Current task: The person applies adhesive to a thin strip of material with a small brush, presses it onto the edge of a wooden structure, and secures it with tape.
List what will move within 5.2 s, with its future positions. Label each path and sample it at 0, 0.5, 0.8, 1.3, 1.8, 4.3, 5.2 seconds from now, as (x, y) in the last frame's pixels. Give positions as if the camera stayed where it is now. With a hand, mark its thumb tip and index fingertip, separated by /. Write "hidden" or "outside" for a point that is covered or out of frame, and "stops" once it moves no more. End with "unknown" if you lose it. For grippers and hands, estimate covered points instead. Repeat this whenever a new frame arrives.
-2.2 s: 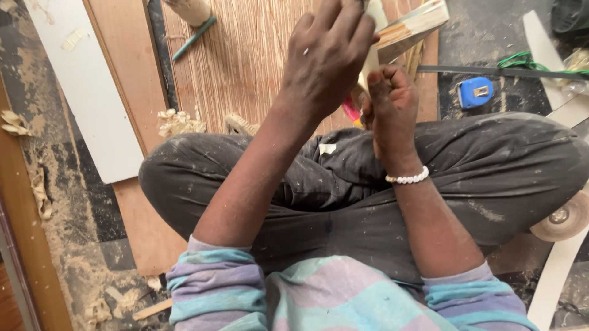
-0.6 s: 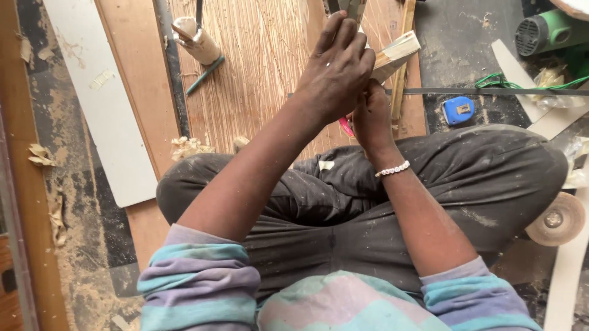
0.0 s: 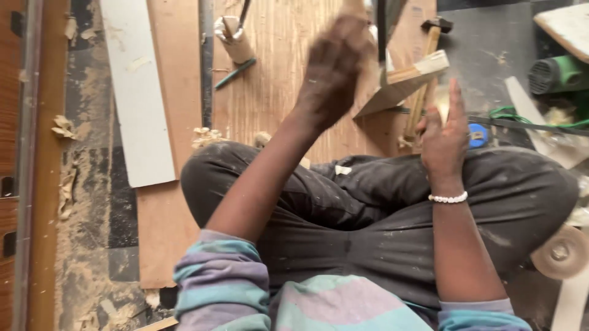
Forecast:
wooden box structure: (388, 64) (380, 61) (368, 58) (364, 50) stops
masking tape roll: (439, 109) (385, 116) (412, 88) (413, 103) (457, 106) (384, 80) (375, 92)
grey edge banding strip: (381, 32) (373, 19) (375, 26) (384, 17) (384, 17) (384, 17) (374, 44)
left hand: (353, 65)/(360, 52) outside (328, 42)/(319, 27) (378, 150)/(368, 107) (410, 156)/(413, 123) (398, 7)/(385, 8) (386, 50)/(370, 41)
right hand: (428, 107)/(454, 82) (346, 126)/(423, 84) (384, 80)/(415, 41) (408, 104)/(435, 69) (445, 99)/(491, 69) (399, 60)/(409, 53) (387, 70)/(390, 63)

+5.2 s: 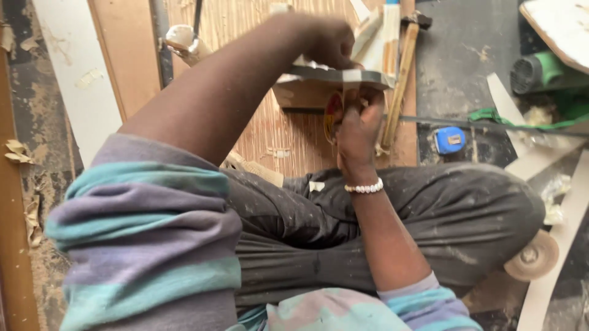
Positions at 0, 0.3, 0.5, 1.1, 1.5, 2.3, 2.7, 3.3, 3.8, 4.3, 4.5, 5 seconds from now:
wooden box structure: (333, 78) (371, 63) (368, 69) (352, 85) (346, 91) (332, 78) (341, 75) (328, 84) (330, 91) (330, 91) (330, 91) (327, 64)
masking tape roll: (341, 116) (340, 114) (337, 117) (380, 117) (424, 117) (377, 40) (370, 36) (388, 26) (345, 204) (349, 150) (350, 131) (344, 102)
grey edge banding strip: (331, 74) (371, 69) (323, 64) (324, 74) (346, 73) (327, 66) (329, 55) (327, 68) (336, 67) stops
left hand: (351, 71)/(335, 60) (362, 81)/(349, 74) (352, 69)/(345, 64) (388, 88)/(351, 73) (353, 82)/(338, 51) (299, 71)/(283, 54) (308, 59)/(281, 31) (286, 74)/(251, 39) (346, 205)/(333, 177) (371, 57)/(359, 51) (367, 41)/(359, 36) (353, 49)/(345, 40)
right hand: (352, 94)/(355, 85) (354, 94)/(355, 82) (354, 89)/(355, 78) (311, 133)/(330, 114) (405, 114)/(426, 97) (346, 68)/(362, 52) (341, 70)/(364, 59) (353, 64)/(385, 41) (335, 231)/(376, 144) (363, 126)/(371, 107) (348, 107)/(359, 94) (342, 83)/(344, 85)

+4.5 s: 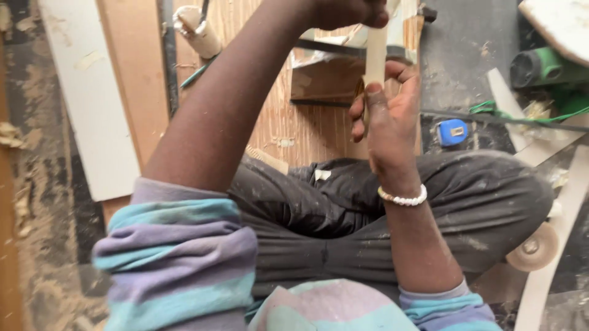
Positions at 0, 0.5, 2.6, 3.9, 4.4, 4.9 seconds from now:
wooden box structure: (345, 63) (344, 43) (366, 72) (368, 44) (362, 42) (357, 39)
masking tape roll: (370, 109) (361, 82) (382, 115) (370, 75) (364, 76) (354, 87)
grey edge banding strip: (345, 50) (345, 50) (385, 46) (307, 4) stops
left hand: (385, 22)/(377, 17) (371, 30)/(361, 21) (386, 55)/(375, 35) unknown
right hand: (371, 82)/(380, 72) (360, 62)/(361, 66) (373, 124)/(385, 97) (408, 46)/(403, 45) (395, 42)/(385, 48) (380, 47)/(375, 50)

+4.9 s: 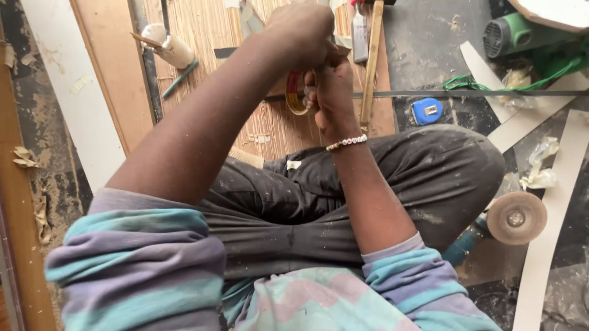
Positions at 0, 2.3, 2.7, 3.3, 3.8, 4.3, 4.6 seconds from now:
wooden box structure: (294, 46) (318, 51) (311, 54) (301, 56) (307, 62) (306, 72) (307, 56)
masking tape roll: (300, 90) (339, 75) (348, 72) (371, 46) (368, 63) (356, 74) (329, 105)
grey edge banding strip: (225, 52) (311, 41) (297, 58) (296, 49) (298, 49) (267, 74) (299, 60)
left hand: (336, 57)/(316, 45) (327, 11)/(320, 20) (322, 28)/(311, 30) (325, 28)/(317, 22) (318, 33)/(312, 38) (304, 56)/(299, 49) (325, 68)/(299, 44)
right hand: (314, 50)/(314, 53) (330, 47)/(340, 46) (341, 64)/(356, 45) (332, 64)/(313, 30) (339, 82)/(318, 44) (336, 88)/(342, 40) (318, 129)/(373, 45)

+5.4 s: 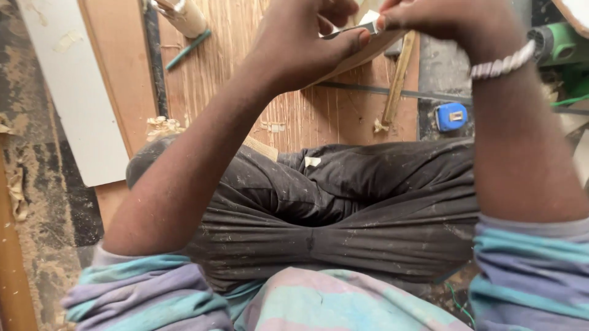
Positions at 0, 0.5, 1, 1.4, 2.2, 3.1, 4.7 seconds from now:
wooden box structure: (354, 51) (323, 29) (320, 38) (344, 59) (363, 28) stops
masking tape roll: hidden hidden hidden hidden (414, 125) (390, 62) (409, 44)
grey edge banding strip: (354, 30) (347, 24) hidden hidden (345, 22) stops
left hand: (363, 41)/(349, 17) (348, 60)/(325, 21) (379, 37)/(396, 9) (378, 52)/(381, 33) (425, 121)/(404, 68) outside unknown
right hand: (381, 16)/(383, 12) (378, 14)/(384, 20) (382, 32)/(386, 26) (387, 27)/(389, 25) (396, 159)/(476, 60) (392, 46)/(397, 37) (412, 37)/(413, 33)

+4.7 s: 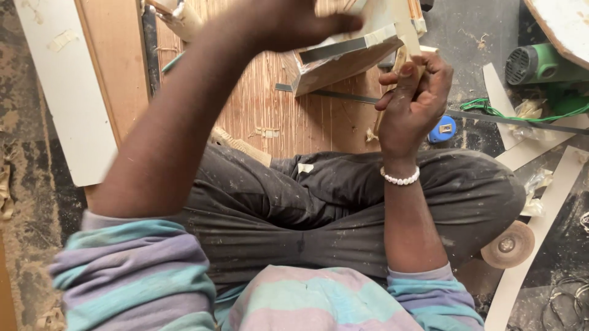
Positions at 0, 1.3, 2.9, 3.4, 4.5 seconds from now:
wooden box structure: (350, 51) (344, 47) (333, 84) stops
masking tape roll: (401, 75) (409, 78) (356, 95) (298, 178) (392, 158)
right hand: (405, 70)/(406, 64) (418, 63)/(430, 47) (373, 80)/(371, 75) (287, 197)/(292, 164) (376, 162)/(414, 120)

